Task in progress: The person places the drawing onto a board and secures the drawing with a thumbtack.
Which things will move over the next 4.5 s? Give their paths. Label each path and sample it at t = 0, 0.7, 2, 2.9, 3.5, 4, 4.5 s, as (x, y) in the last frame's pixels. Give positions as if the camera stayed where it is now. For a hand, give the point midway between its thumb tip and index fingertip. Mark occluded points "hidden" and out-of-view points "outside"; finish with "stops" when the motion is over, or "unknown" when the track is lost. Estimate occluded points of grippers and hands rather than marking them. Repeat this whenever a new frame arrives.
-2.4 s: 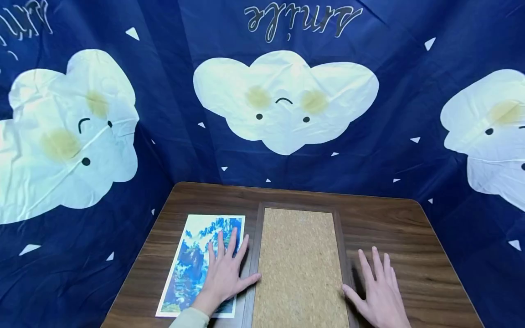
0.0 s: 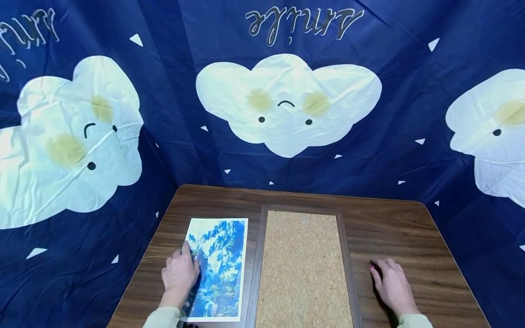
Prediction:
blue landscape drawing: (210, 268) (214, 268) (207, 264) (226, 267) (243, 269) (254, 272) (264, 273)
left hand: (182, 253) (178, 257) (172, 256) (190, 257) (207, 257) (217, 260) (228, 260)

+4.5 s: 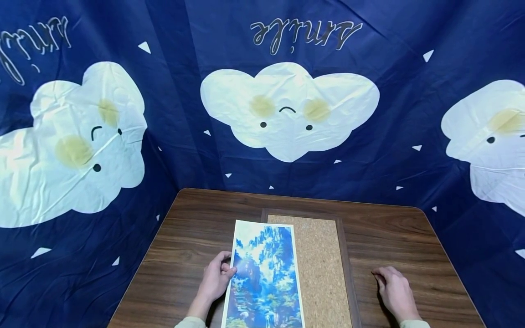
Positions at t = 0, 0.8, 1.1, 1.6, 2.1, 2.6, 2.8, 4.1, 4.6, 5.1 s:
blue landscape drawing: (264, 276) (275, 278) (279, 278) (286, 278) (289, 277) (292, 278) (294, 277) (303, 275) stops
left hand: (228, 264) (240, 264) (243, 265) (249, 262) (252, 261) (256, 261) (258, 262) (267, 259) stops
right hand: (370, 276) (370, 276) (369, 276) (369, 276) (369, 276) (369, 276) (370, 276) (369, 276) (368, 275) (350, 257)

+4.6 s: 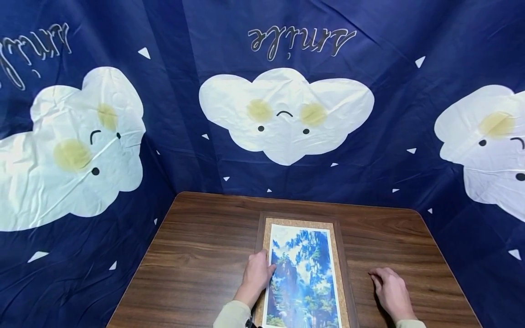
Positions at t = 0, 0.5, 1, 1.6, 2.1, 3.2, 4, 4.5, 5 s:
right hand: (365, 277) (348, 259) (328, 246) (317, 243) (309, 239) (300, 235) stops

